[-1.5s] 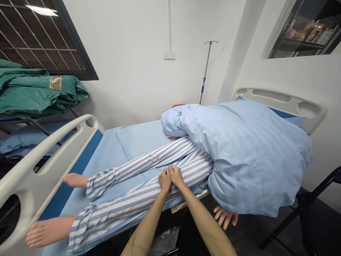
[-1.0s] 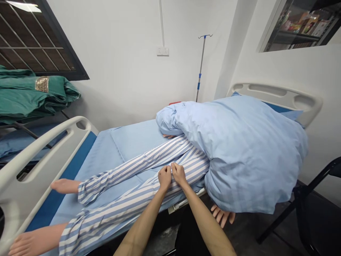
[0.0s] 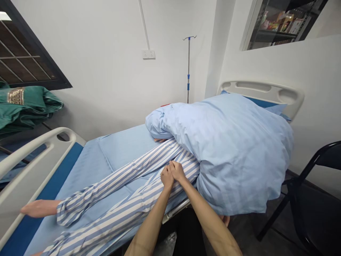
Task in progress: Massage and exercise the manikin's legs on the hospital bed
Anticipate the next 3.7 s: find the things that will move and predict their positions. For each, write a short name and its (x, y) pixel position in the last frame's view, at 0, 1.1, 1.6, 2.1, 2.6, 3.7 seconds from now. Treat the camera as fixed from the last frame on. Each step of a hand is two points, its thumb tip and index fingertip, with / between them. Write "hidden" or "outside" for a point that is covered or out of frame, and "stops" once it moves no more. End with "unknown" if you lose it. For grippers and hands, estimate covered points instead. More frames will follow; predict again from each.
left hand: (169, 166)/(172, 171) (180, 161)/(183, 166) (98, 206)/(98, 217) (81, 226)/(86, 227) (82, 226)/(87, 226) (76, 232)/(83, 227)
right hand: (171, 161)/(170, 168) (185, 152)/(183, 157) (186, 155)/(185, 158) (183, 157)/(185, 161) (123, 199)/(126, 201) (76, 223)/(79, 232)

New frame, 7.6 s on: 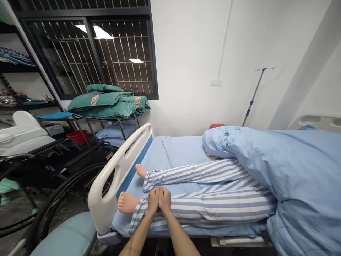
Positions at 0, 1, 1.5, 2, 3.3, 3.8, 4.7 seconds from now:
left hand: (159, 187)/(161, 193) (162, 191)/(163, 197) (168, 188)/(170, 194) (168, 189)/(170, 194) (176, 188)/(176, 196) (182, 186)/(183, 193) (186, 182)/(188, 190)
right hand: (161, 187)/(157, 194) (166, 190)/(164, 197) (171, 186)/(168, 195) (171, 186)/(168, 193) (180, 187)/(177, 195) (184, 184)/(180, 193) (193, 183)/(189, 192)

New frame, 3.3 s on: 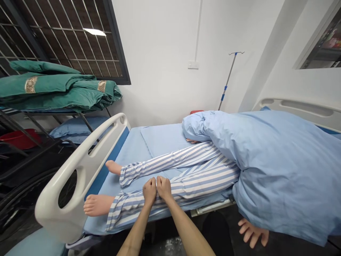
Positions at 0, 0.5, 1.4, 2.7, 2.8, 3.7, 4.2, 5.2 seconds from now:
left hand: (154, 179)/(155, 187) (160, 176)/(161, 183) (164, 171)/(166, 179) (174, 170)/(175, 177) (174, 170)/(175, 177) (181, 170)/(183, 176) (185, 168)/(185, 175) (192, 165)/(192, 172)
right hand: (159, 177)/(156, 185) (162, 174)/(159, 183) (171, 171)/(168, 180) (176, 170)/(173, 177) (175, 171)/(174, 177) (183, 168)/(180, 175) (190, 167)/(188, 175) (197, 165)/(194, 173)

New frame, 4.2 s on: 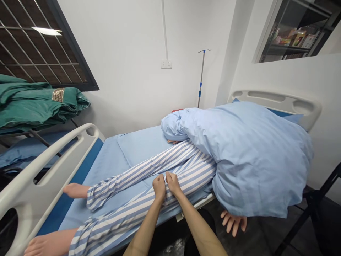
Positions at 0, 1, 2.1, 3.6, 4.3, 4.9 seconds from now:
left hand: (162, 174)/(163, 181) (170, 169)/(170, 176) (177, 167)/(180, 174) (184, 166)/(185, 173) (186, 162)/(189, 168) (192, 158)/(193, 164)
right hand: (167, 171)/(167, 181) (174, 168)/(173, 177) (181, 164)/(181, 172) (186, 162)/(186, 170) (187, 161)/(187, 166) (195, 155)/(194, 163)

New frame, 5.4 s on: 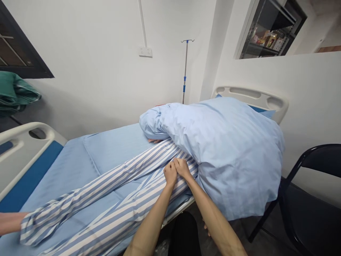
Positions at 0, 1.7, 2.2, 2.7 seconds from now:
manikin leg in striped pajamas: (100, 187) (105, 183) (113, 179) (104, 178)
right hand: (175, 157)/(174, 165) (121, 181)/(123, 179) (58, 220)/(58, 206) (42, 219)/(38, 206)

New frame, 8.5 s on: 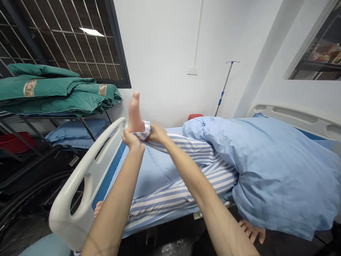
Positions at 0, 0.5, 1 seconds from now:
manikin leg in striped pajamas: (173, 144) (165, 166) (167, 170)
left hand: (126, 131)/(130, 128) (122, 176)/(124, 176) (120, 183)/(120, 185)
right hand: (145, 139)/(147, 128) (138, 176)/(137, 169) (141, 181)/(138, 176)

